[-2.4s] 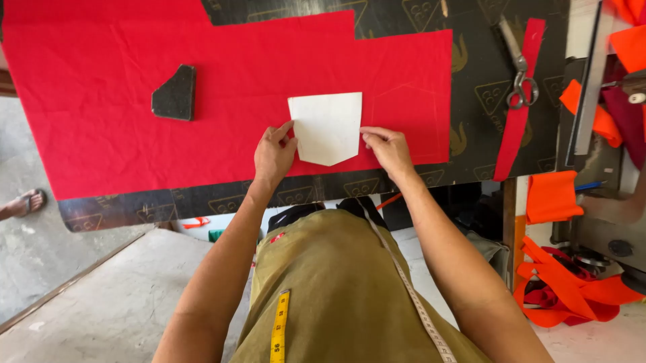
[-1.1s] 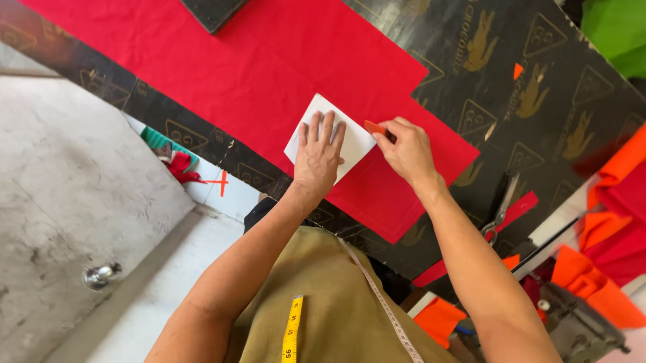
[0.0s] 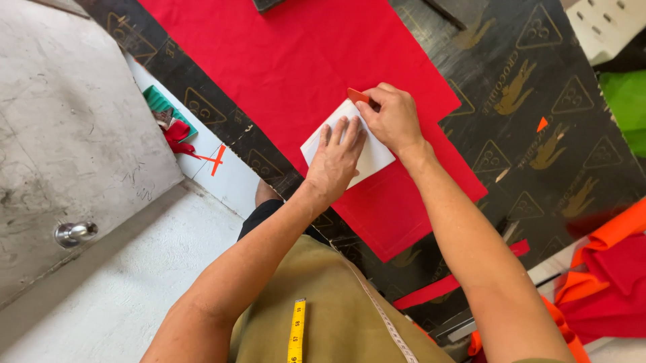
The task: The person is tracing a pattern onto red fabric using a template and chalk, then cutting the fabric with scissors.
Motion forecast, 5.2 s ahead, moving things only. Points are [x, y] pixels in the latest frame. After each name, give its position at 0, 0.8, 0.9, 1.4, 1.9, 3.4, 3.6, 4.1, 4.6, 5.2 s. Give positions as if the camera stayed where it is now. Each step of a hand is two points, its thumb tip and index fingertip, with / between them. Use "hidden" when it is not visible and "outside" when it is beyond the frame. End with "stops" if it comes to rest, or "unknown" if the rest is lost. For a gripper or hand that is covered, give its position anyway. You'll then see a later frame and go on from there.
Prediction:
orange tailor's chalk: [358, 97] [398, 191] [391, 191] [373, 188] [404, 174] [334, 202] [364, 227] [338, 203] [318, 206] [302, 151]
left hand: [354, 174]/[364, 133] [361, 177]/[388, 158] [362, 175]/[391, 163] [348, 181]/[388, 163] [342, 185]/[388, 163] [332, 186]/[387, 167] [331, 186]/[388, 166] [330, 189]/[389, 163] [333, 158]/[383, 164] [340, 146]/[379, 165]
right hand: [359, 104]/[361, 98] [393, 196]/[392, 195] [385, 194]/[386, 195] [368, 189]/[367, 196] [397, 176]/[397, 181] [335, 197]/[319, 199] [362, 220]/[347, 220] [334, 197]/[319, 212] [311, 208]/[317, 209] [309, 159]/[310, 156]

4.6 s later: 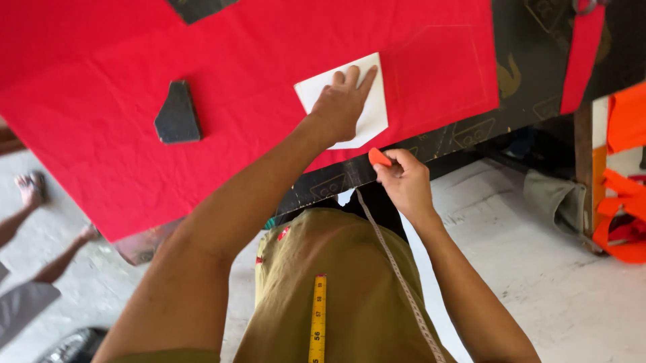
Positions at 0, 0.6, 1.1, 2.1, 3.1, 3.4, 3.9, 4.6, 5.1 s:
white paper pocket template: [343, 102] [350, 100] [351, 102] [339, 99] [345, 83] [347, 94] [364, 66] [351, 92] [234, 159]
orange tailor's chalk: [380, 158] [317, 154] [325, 154] [292, 87] [315, 138] [293, 83] [315, 142] [455, 85] [462, 87]
left hand: [344, 120]/[373, 68] [336, 108]/[372, 73] [340, 106]/[372, 75] [365, 129]/[359, 98] [373, 130]/[370, 102] [369, 127]/[363, 96] [381, 119]/[376, 96] [351, 118]/[317, 55] [208, 182]/[197, 179]
right hand: [377, 167]/[382, 161] [327, 151]/[324, 149] [336, 149]/[326, 148] [294, 92]/[284, 72] [313, 142]/[312, 128] [290, 81]/[285, 71] [316, 152]/[316, 136] [451, 92]/[447, 69] [456, 94]/[459, 77]

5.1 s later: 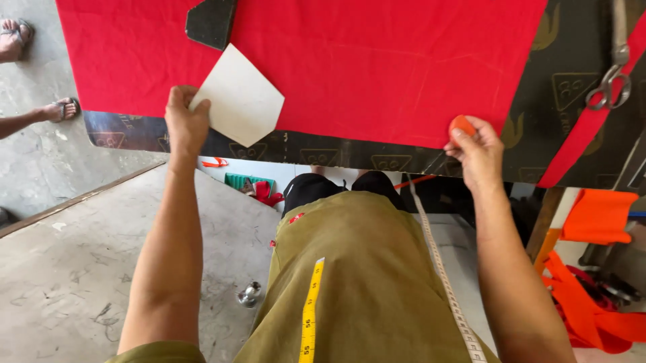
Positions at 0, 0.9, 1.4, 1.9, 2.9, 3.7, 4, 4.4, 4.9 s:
white paper pocket template: [238, 97] [246, 86] stops
orange tailor's chalk: [461, 127] hidden hidden hidden hidden hidden [356, 134] [335, 46] [331, 40]
dark metal ruler: outside outside outside outside [466, 137] [314, 113] [314, 108] [314, 105] [314, 103]
left hand: [205, 103]/[196, 94] [286, 133]/[277, 123] [309, 173]/[304, 159] [316, 178]/[315, 167] [272, 138]/[271, 125] [318, 119]/[321, 77] [321, 119]/[323, 73] stops
right hand: [454, 130]/[462, 118] [613, 176]/[612, 170] [631, 164]/outside [640, 163]/[642, 157] [418, 197]/[420, 195] [327, 186]/[329, 179] [353, 133]/[355, 123] [336, 41]/[336, 40] [329, 30]/[331, 38]

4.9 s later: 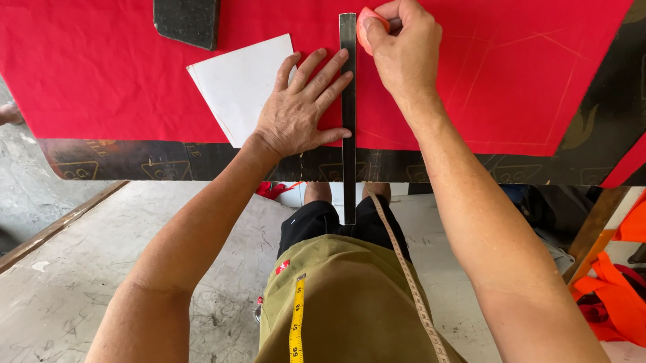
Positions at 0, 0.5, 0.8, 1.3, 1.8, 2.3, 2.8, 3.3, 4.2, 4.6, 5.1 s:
orange tailor's chalk: [369, 27] [366, 210] [359, 217] [478, 214] [516, 204] [440, 128] [407, 142] [362, 122] [425, 196] [390, 246] [418, 193]
dark metal ruler: [348, 119] [349, 121] [353, 128] [410, 169] [411, 179] [412, 172] [409, 167] [406, 168] [445, 88] [408, 104] [425, 124]
left hand: [356, 135]/[350, 71] [350, 136]/[351, 71] [360, 140]/[349, 79] [409, 169]/[362, 146] [415, 166]/[364, 144] [420, 159]/[360, 139] [418, 154]/[360, 136] [415, 155]/[357, 135] [439, 111]/[446, 60] [404, 109]/[453, 84] [395, 132]/[453, 118]
right hand: [367, 13]/[370, 24] [371, 204]/[367, 211] [362, 213]/[362, 214] [475, 212]/[467, 208] [516, 204]/[508, 199] [443, 133]/[431, 115] [407, 148]/[399, 135] [364, 127]/[358, 118] [425, 199]/[430, 189] [389, 246]/[391, 243] [424, 193]/[422, 192]

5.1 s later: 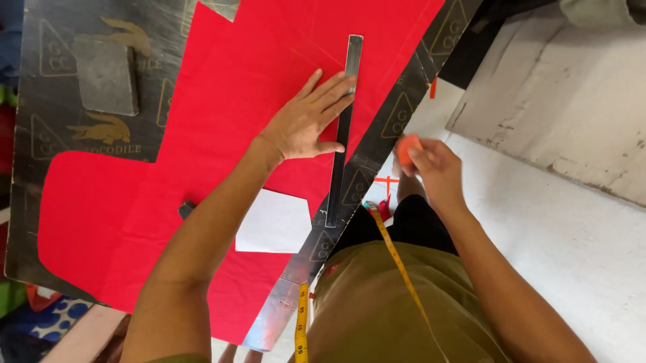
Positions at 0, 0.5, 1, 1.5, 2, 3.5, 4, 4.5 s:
orange tailor's chalk: [408, 150] [373, 101] [371, 102] [369, 102] [375, 217] [433, 92] outside outside
dark metal ruler: [343, 131] [348, 130] [345, 130] [346, 127] [345, 133] [312, 177] stops
left hand: [344, 147]/[356, 96] [354, 152]/[360, 90] [349, 150]/[359, 94] [352, 152]/[359, 93] [353, 154]/[355, 95] [339, 116]/[310, 99] [418, 27]/[394, 3] [412, 16]/outside
right hand: [408, 147]/[411, 143] [373, 98]/[374, 97] [371, 100]/[372, 99] [369, 99]/[370, 101] [379, 215]/[381, 220] [435, 97]/[435, 94] outside outside

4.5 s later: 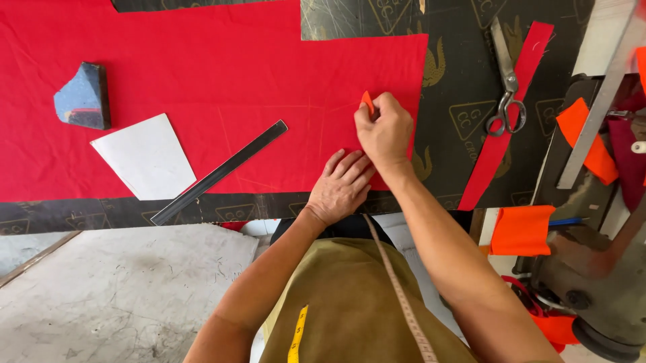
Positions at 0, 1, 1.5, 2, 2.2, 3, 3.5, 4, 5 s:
orange tailor's chalk: [367, 103] [353, 189] [433, 133] [442, 105] stops
dark metal ruler: [219, 173] [240, 195] [439, 105] [438, 161] stops
metal tailor's scissors: [507, 83] [507, 83] [507, 83] [500, 85] [519, 82] [298, 250] [307, 226] [306, 217] [310, 166]
left hand: [371, 186]/[375, 168] [272, 168]/[264, 161] outside outside outside [283, 175]/[279, 143] stops
right hand: [363, 105]/[373, 112] [350, 200]/[351, 197] [431, 138]/[437, 149] [500, 129]/[506, 118] [504, 129]/[511, 120] [285, 278]/[297, 290] [285, 248]/[291, 256] [284, 239]/[295, 253] [284, 187]/[297, 207]

